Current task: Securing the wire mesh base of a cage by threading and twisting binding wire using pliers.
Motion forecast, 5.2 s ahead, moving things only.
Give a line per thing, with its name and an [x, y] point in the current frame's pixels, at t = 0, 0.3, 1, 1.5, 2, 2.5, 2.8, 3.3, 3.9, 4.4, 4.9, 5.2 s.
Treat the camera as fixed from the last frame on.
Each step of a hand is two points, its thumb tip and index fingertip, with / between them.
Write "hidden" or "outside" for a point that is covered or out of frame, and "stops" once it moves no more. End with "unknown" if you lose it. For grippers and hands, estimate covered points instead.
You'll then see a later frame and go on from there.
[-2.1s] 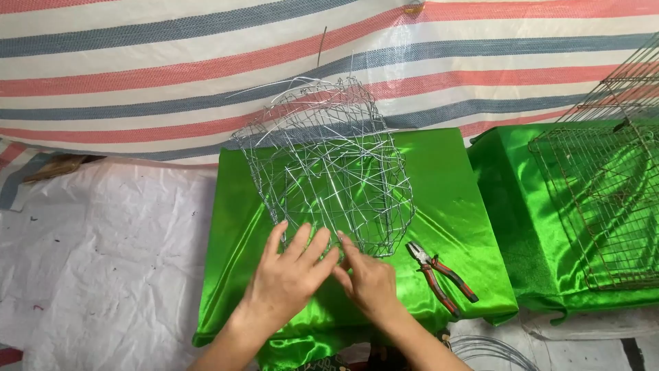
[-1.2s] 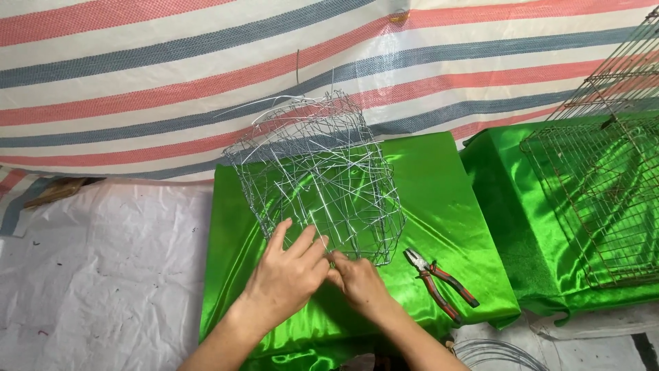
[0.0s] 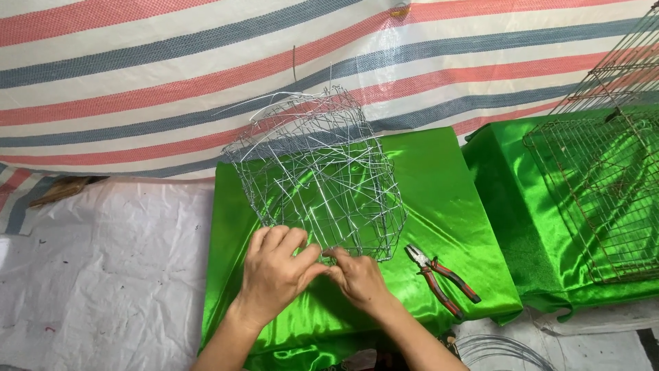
left hand: [330, 267]/[312, 251] [330, 265]/[306, 259] [316, 254]/[315, 242] [328, 265]/[319, 240] [329, 262]/[321, 245] [330, 260]/[322, 245] [329, 262]/[321, 242] [325, 264]/[320, 246] [321, 259]/[324, 242] [326, 259]/[328, 241] [326, 258]/[322, 236] [321, 290]/[309, 281]
right hand: [327, 272]/[324, 256] [326, 271]/[325, 260] [323, 272]/[325, 257] [329, 271]/[327, 259] [328, 268]/[331, 265] [324, 256]/[320, 252] [334, 258]/[321, 241] [322, 263]/[323, 248] [322, 257]/[327, 252] [338, 256]/[327, 250] [342, 274]/[336, 260] [390, 277]/[390, 260]

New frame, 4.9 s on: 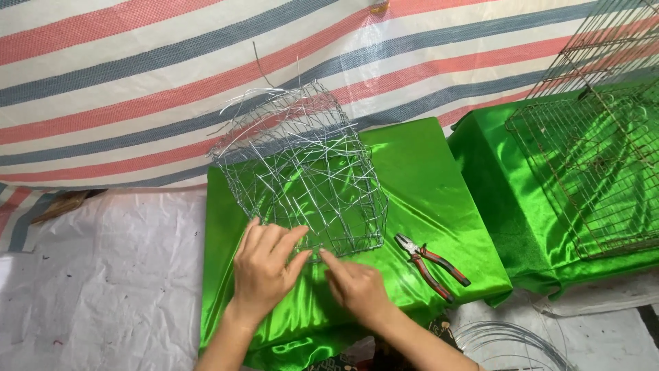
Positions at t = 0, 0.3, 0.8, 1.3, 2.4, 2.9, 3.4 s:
left hand: [311, 251]/[305, 229] [310, 284]/[297, 275] [319, 278]/[312, 270] [356, 267]/[335, 234] [351, 241]/[352, 235] [350, 327]/[352, 310] [322, 350]/[309, 346]
right hand: [331, 267]/[322, 253] [380, 268]/[378, 251] [366, 257]/[368, 240] [364, 258]/[366, 235] [364, 257]/[363, 239] [379, 308]/[374, 290] [387, 368]/[381, 359]

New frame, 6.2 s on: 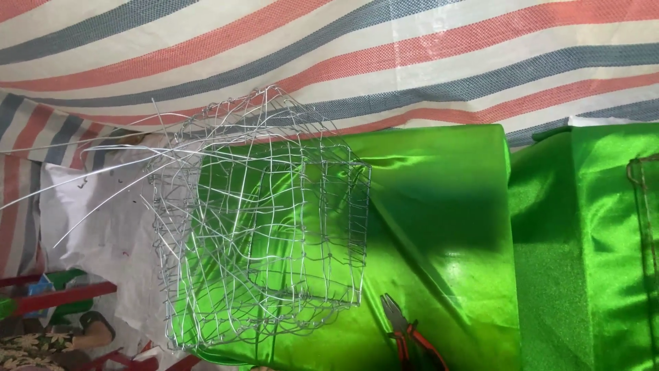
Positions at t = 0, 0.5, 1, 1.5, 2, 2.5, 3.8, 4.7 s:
silver wire mesh cage: [257, 216] [257, 216] [257, 216] [257, 216] [257, 216] [257, 216] [256, 211] [273, 221]
green satin cloth: [350, 253] [350, 253] [319, 250] [340, 247] [336, 255] [302, 271] stops

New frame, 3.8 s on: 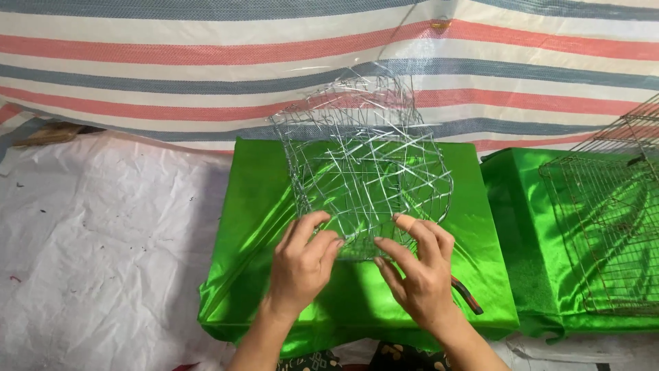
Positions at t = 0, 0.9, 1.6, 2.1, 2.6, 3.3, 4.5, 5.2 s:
silver wire mesh cage: [360, 168] [375, 176] [371, 176] stops
left hand: [339, 240]/[335, 237] [352, 267]/[376, 256] [365, 273]/[373, 252] [362, 273]/[367, 254] [360, 280]/[369, 257] [414, 233]/[407, 226] [413, 242]/[428, 216] [403, 247]/[429, 229]
right hand: [374, 255]/[380, 240] [367, 275]/[380, 267] [376, 274]/[391, 263] [385, 262]/[404, 247] [392, 255]/[405, 246] [402, 247]/[410, 241] [408, 253]/[427, 241] [401, 241]/[419, 240]

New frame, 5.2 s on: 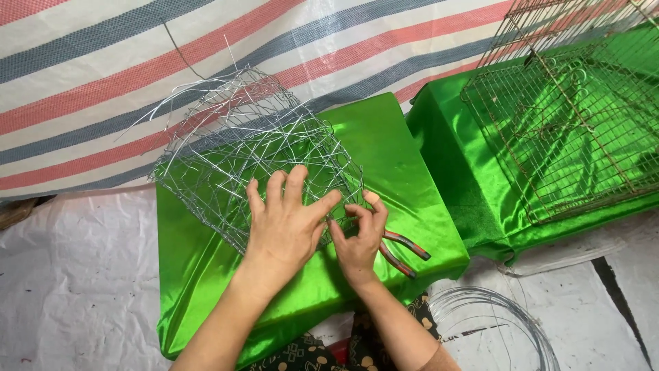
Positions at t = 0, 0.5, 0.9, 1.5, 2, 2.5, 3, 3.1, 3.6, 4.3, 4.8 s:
silver wire mesh cage: [257, 165] [256, 166] [256, 173] [238, 168] [208, 187] [255, 188] [252, 184] [252, 184] [258, 182] [263, 184] [263, 185]
left hand: [319, 224]/[334, 199] [319, 216]/[329, 197] [242, 282]/[219, 266] [236, 242]/[198, 227] [195, 289]/[146, 262] [243, 260]/[216, 227] [246, 262]/[219, 246] [254, 261]/[229, 253] [244, 252]/[221, 257] [237, 260]/[235, 258] [266, 255]/[242, 252]
right hand: [330, 216]/[346, 209] [327, 217]/[343, 211] [369, 223]/[376, 210] [326, 173]/[328, 166] [334, 194]/[346, 181] [327, 148]/[334, 139] [371, 208]/[366, 186] [325, 250]/[321, 231] [244, 265]/[237, 252] [290, 256]/[279, 253] [279, 252]/[278, 246]

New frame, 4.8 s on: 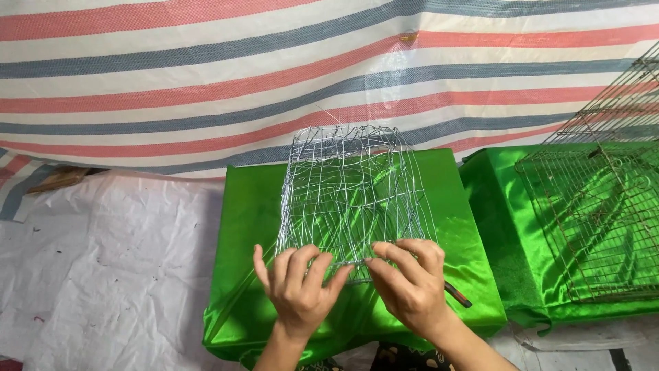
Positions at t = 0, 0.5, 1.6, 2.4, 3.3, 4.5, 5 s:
left hand: [353, 265]/[328, 258] [342, 260]/[332, 258] [253, 310]/[230, 290] [244, 224]/[228, 205] [243, 315]/[227, 307] outside/[284, 349] unknown
right hand: [368, 266]/[370, 260] [371, 267]/[367, 260] [459, 336]/[473, 312] [485, 355]/[502, 332] outside unknown

